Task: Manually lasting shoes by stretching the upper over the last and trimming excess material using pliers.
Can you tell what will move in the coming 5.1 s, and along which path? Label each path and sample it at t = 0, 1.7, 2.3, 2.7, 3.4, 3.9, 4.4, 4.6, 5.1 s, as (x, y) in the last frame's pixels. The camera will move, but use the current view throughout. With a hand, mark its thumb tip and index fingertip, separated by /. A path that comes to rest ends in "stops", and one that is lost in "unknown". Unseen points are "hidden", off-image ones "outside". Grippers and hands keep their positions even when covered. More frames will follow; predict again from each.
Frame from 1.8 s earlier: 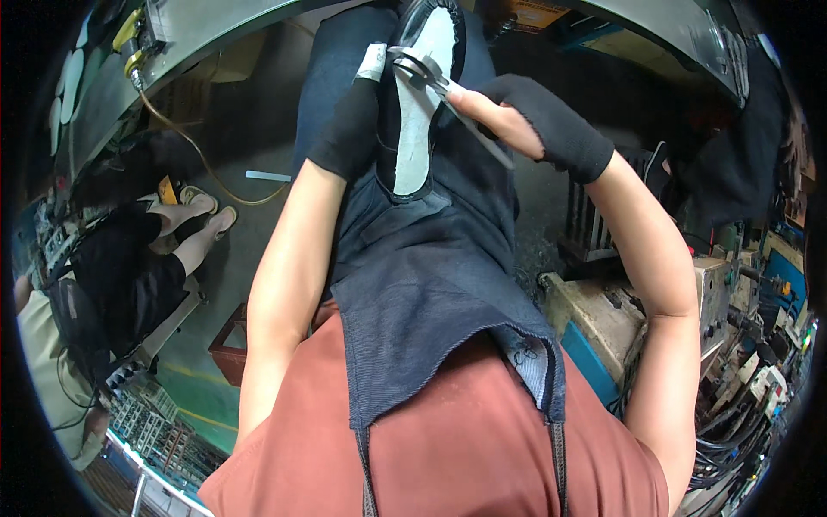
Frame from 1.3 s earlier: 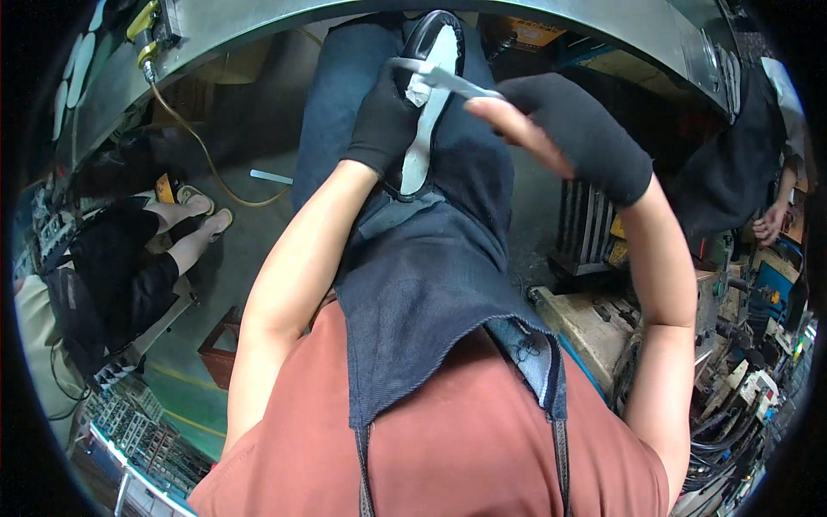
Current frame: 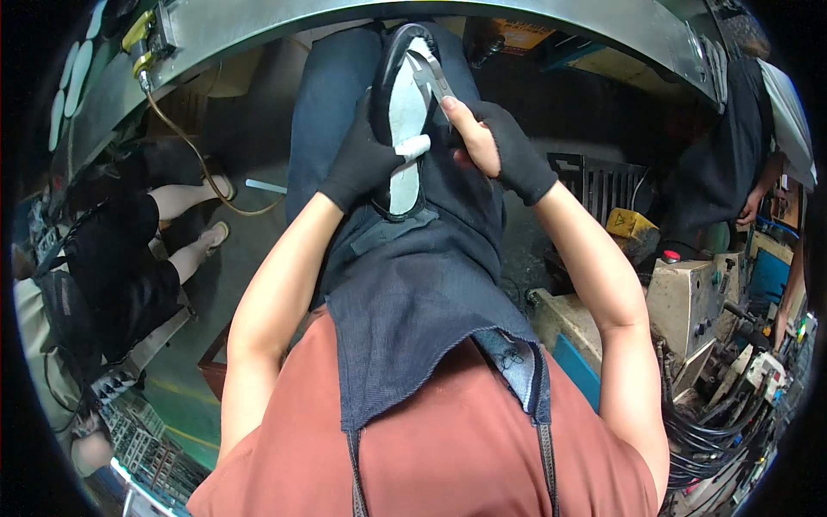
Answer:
metal lasting pliers: (439, 90) (441, 103) (448, 186) (419, 146) (443, 313) (447, 298) (455, 217) (426, 85) (438, 117)
black shoe on last: (406, 119) outside hidden hidden hidden hidden hidden hidden hidden
black shoe on last: hidden outside (395, 148) (393, 130) (397, 234) (395, 211) (406, 151) (390, 115) (415, 111)
left hand: (424, 144)/(392, 88) (218, 21)/(216, 7) (414, 72)/(420, 66) (396, 62)/(409, 58) (396, 206)/(384, 158) (378, 190)/(392, 135) (373, 148)/(375, 117) (383, 106)/(356, 82) (421, 149)/(375, 104)
right hand: (444, 102)/(453, 139) (449, 92)/(431, 119) (456, 209)/(434, 243) (427, 148)/(399, 187) (436, 301)/(452, 274) (435, 287)/(450, 259) (437, 221)/(453, 216) (433, 70)/(423, 119) (450, 127)/(487, 142)

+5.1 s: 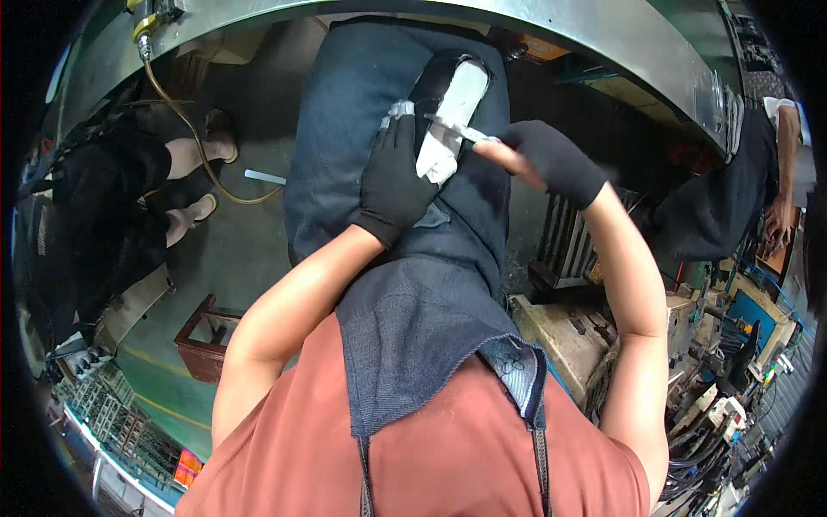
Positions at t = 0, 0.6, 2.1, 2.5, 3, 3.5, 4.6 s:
metal lasting pliers: (468, 133) (502, 131) (469, 162) (486, 147) (506, 186) (457, 150) (464, 130)
black shoe on last: (446, 123) (457, 108) (445, 124) (446, 131) (432, 120) (439, 115) (424, 98)
left hand: (444, 163)/(406, 108) (454, 115)/(426, 71) (443, 195)/(400, 138) (440, 201)/(401, 143) (421, 148)/(395, 106) (442, 160)/(401, 91) (419, 118)/(387, 82)
right hand: (480, 148)/(511, 167) (509, 126)/(525, 154) (467, 184)/(464, 196) (489, 163)/(481, 186) (505, 213)/(505, 225) (475, 164)/(501, 166) (489, 146)/(510, 143)

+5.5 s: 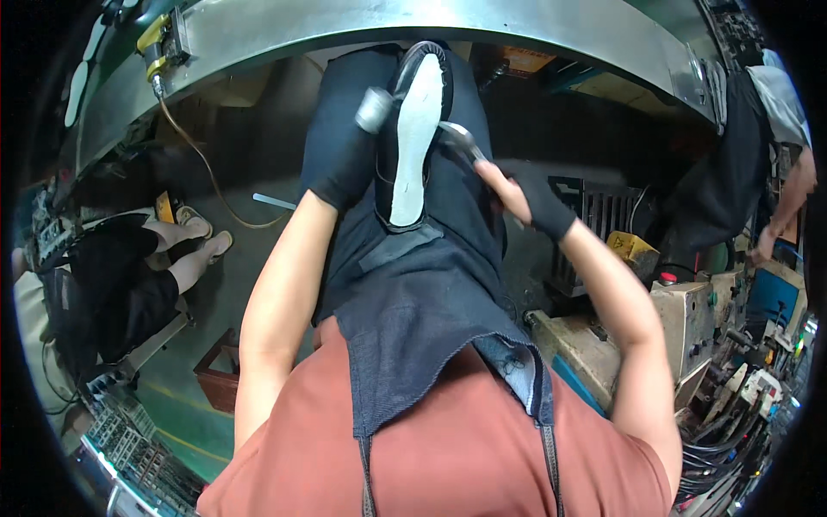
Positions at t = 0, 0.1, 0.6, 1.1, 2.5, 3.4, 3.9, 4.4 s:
metal lasting pliers: (476, 155) (485, 175) (451, 136) (470, 207) (447, 132) (409, 159) (407, 213) (412, 176)
black shoe on last: (413, 136) (409, 136) (409, 137) (374, 57) outside hidden hidden hidden
black shoe on last: hidden hidden hidden outside outside (387, 142) (363, 134) (372, 211)
left hand: (399, 97)/(415, 95) (398, 90)/(414, 99) (427, 158)/(397, 98) (340, 36)/(363, 46) outside (365, 43)/(405, 56) (349, 118)/(403, 98) (417, 303)/(387, 171)
right hand: (478, 171)/(488, 190) (484, 175)/(485, 204) (465, 150)/(460, 187) (472, 207)/(445, 239) (451, 134)/(439, 145) (425, 163)/(395, 183) (391, 218)/(392, 223) (436, 326)/(442, 290)

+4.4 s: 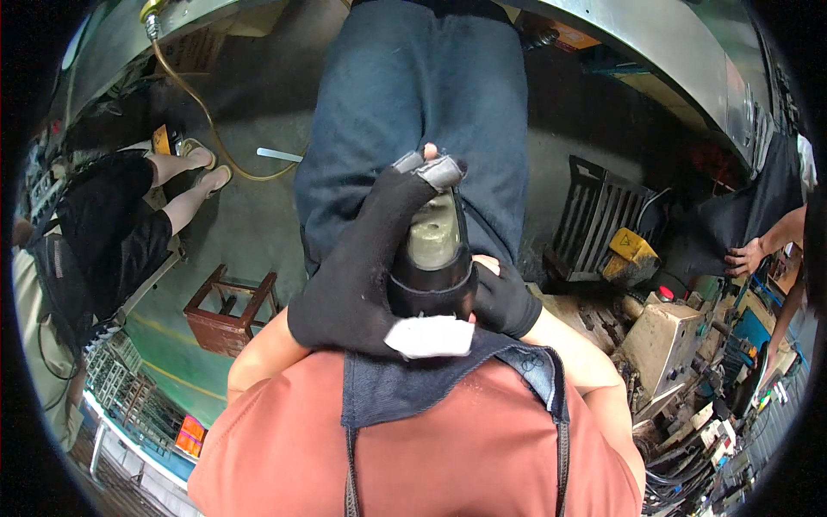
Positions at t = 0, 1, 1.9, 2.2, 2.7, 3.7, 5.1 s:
metal lasting pliers: (455, 164) (481, 86) (495, 124) (554, 71) (498, 180) (493, 149) (495, 138)
black shoe on last: (433, 252) (428, 137) (457, 112) (438, 114) (455, 131) (458, 115) (474, 107)
left hand: (450, 327)/(439, 171) (420, 116)/(410, 86) (457, 73)/(433, 50) (460, 68)/(410, 32) (427, 160)/(407, 136) (459, 182)/(411, 117) (464, 162)/(420, 94)
right hand: (450, 322)/(461, 286) (493, 69)/(469, 111) (507, 127)/(503, 155) (559, 95)/(566, 111) (506, 188)/(503, 213) (489, 181)/(490, 197) (501, 156)/(528, 150)

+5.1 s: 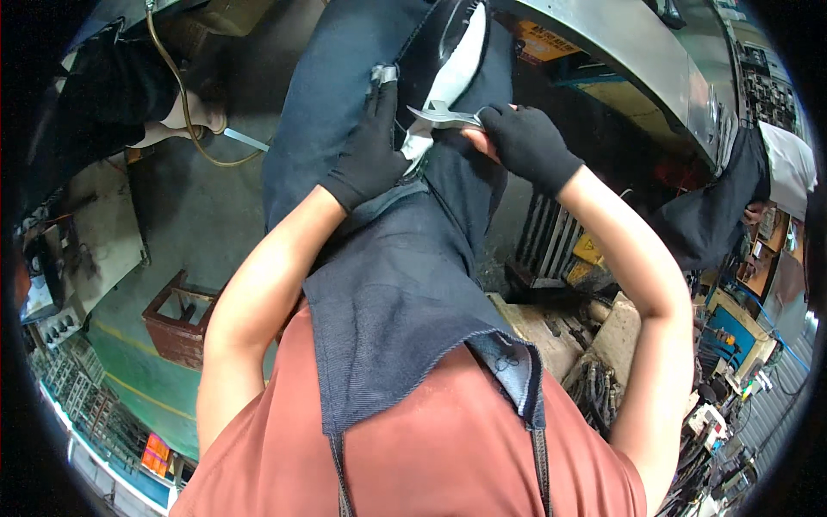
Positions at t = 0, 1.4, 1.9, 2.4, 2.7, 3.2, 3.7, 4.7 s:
metal lasting pliers: (459, 120) (456, 91) (442, 169) (458, 156) (507, 167) (501, 111) (500, 105) (454, 88)
black shoe on last: (439, 84) (431, 82) (438, 79) (435, 95) (445, 96) (439, 101) (415, 99) outside
left hand: (427, 144)/(389, 77) (419, 39)/(411, 25) (409, 70)/(418, 44) (420, 34)/(436, 45) (459, 58)/(431, 38) (453, 140)/(424, 52) (430, 131)/(394, 59) unknown
right hand: (464, 135)/(491, 134) (458, 116)/(465, 124) (441, 164)/(476, 143) (467, 178)/(485, 186) (516, 186)/(507, 213) (495, 139)/(487, 158) (500, 130)/(481, 160) (457, 81)/(444, 114)

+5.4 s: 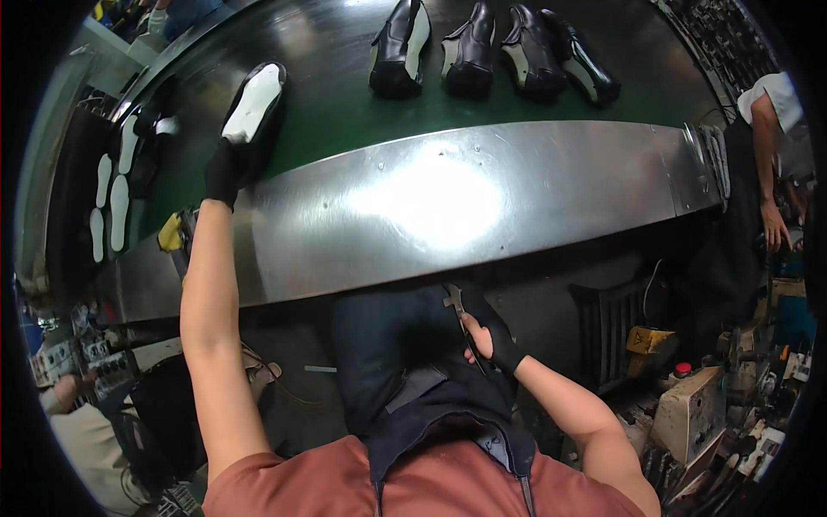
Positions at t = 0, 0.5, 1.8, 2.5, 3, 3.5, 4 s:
metal lasting pliers: (463, 321) (498, 377) (439, 389) (473, 470) (451, 343) (454, 338) (462, 356)
black shoe on last: (253, 110) (372, 415) (411, 383) (428, 442) (427, 359) (434, 351) (435, 342)
left hand: (250, 134)/(259, 136) (337, 403)/(316, 370) (373, 313)/(419, 330) (390, 403)/(423, 381) (399, 327)/(402, 311) (443, 366)/(402, 335) (426, 325)/(404, 298)
right hand: (468, 316)/(465, 333) (499, 386)/(478, 403) (439, 402)/(438, 410) (466, 469)/(473, 445) (457, 345)/(452, 367) (457, 348)/(480, 349) (468, 358)/(476, 380)

